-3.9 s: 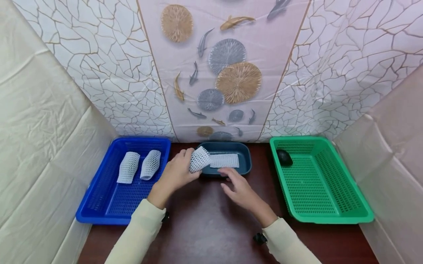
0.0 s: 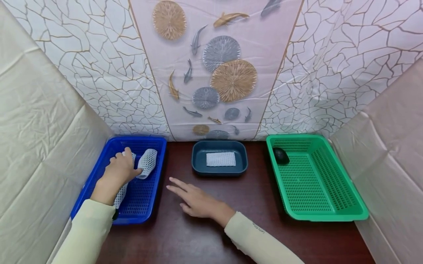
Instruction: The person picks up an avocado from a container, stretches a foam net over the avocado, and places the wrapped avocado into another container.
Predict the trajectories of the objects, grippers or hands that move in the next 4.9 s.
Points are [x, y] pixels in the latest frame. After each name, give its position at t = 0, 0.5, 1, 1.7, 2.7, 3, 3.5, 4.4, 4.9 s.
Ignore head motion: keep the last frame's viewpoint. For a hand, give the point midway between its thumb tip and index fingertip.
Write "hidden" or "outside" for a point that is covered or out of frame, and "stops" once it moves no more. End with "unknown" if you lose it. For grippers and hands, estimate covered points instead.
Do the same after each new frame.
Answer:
left hand: [139, 159] [166, 151] [192, 158] [213, 171] stops
right hand: [178, 194] [203, 181] [231, 171] [267, 157] [280, 148] [285, 149] [285, 151] [282, 153] [285, 156]

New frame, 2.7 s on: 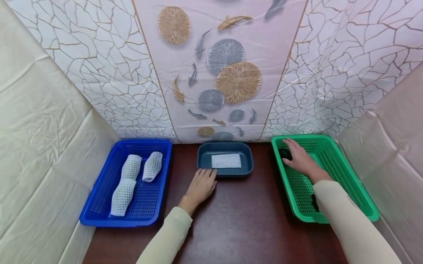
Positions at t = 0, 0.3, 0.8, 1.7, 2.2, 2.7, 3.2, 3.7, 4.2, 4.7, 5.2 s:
dark green avocado: [285, 155] [285, 155] [286, 155] [285, 155] [287, 157] [294, 156] [293, 156] [286, 157] [272, 166] [254, 185] [246, 196]
right hand: [286, 149] [290, 149] [290, 152] [288, 154] [291, 157] [298, 155] [295, 154] [288, 155] [273, 165] [256, 182] [249, 192]

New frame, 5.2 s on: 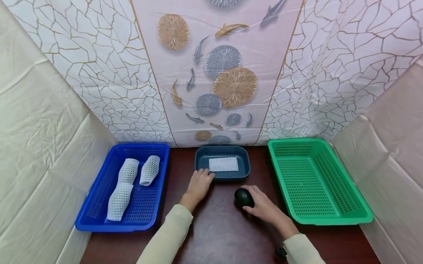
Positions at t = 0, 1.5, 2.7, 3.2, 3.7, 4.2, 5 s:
white foam net sleeve: [223, 164] [223, 164] [223, 164] [227, 163] [227, 163] [228, 163] [230, 155]
left hand: [216, 176] [216, 177] [223, 164] [221, 164] [222, 165] [224, 162] [223, 155]
right hand: [246, 195] [244, 199] [243, 174] [239, 163] [238, 159] [237, 160] [247, 158]

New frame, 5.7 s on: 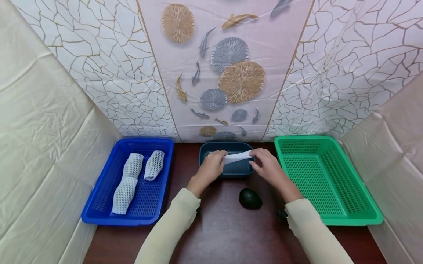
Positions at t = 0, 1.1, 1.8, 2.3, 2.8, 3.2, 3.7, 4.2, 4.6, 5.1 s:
white foam net sleeve: [237, 157] [241, 164] [234, 170] [235, 173] [238, 171] [240, 171] [234, 173] stops
left hand: [230, 157] [242, 160] [236, 155] [235, 159] [241, 166] [240, 167] [236, 163] [236, 168] [243, 171] [243, 174]
right hand: [253, 158] [249, 163] [247, 175] [247, 175] [246, 171] [245, 170] [247, 179] stops

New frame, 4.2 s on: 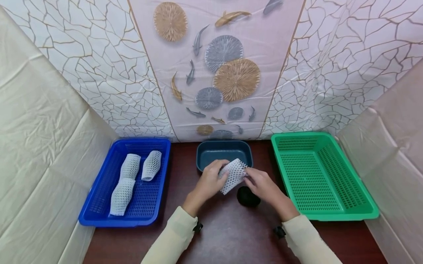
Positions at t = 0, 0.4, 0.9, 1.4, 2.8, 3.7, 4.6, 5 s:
dark green avocado: [248, 197] [248, 197] [248, 197] [248, 197] [248, 194] [253, 172] [247, 174] [245, 175]
left hand: [233, 166] [240, 169] [240, 173] [233, 172] [230, 174] [228, 172] [233, 174] [236, 175]
right hand: [246, 176] [245, 176] [244, 177] [250, 182] [251, 191] [258, 172] [250, 174] [248, 175]

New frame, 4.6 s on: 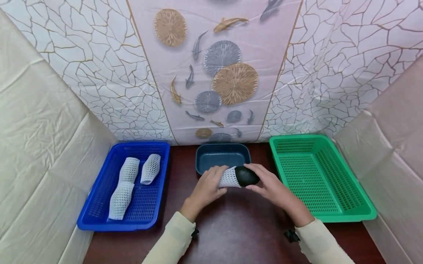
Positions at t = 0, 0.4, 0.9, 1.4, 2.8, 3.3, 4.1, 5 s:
dark green avocado: [246, 176] [244, 177] [243, 177] [240, 179] [237, 179] [235, 179] [208, 167] [160, 158]
white foam net sleeve: [229, 177] [231, 178] [232, 180] [232, 181] [238, 179] [237, 179] [211, 166] [162, 156]
left hand: [232, 176] [235, 177] [238, 178] [239, 179] [238, 178] [237, 175] [211, 166] [166, 159]
right hand: [249, 176] [247, 177] [247, 177] [242, 178] [245, 176] [240, 177] [236, 177] [204, 184]

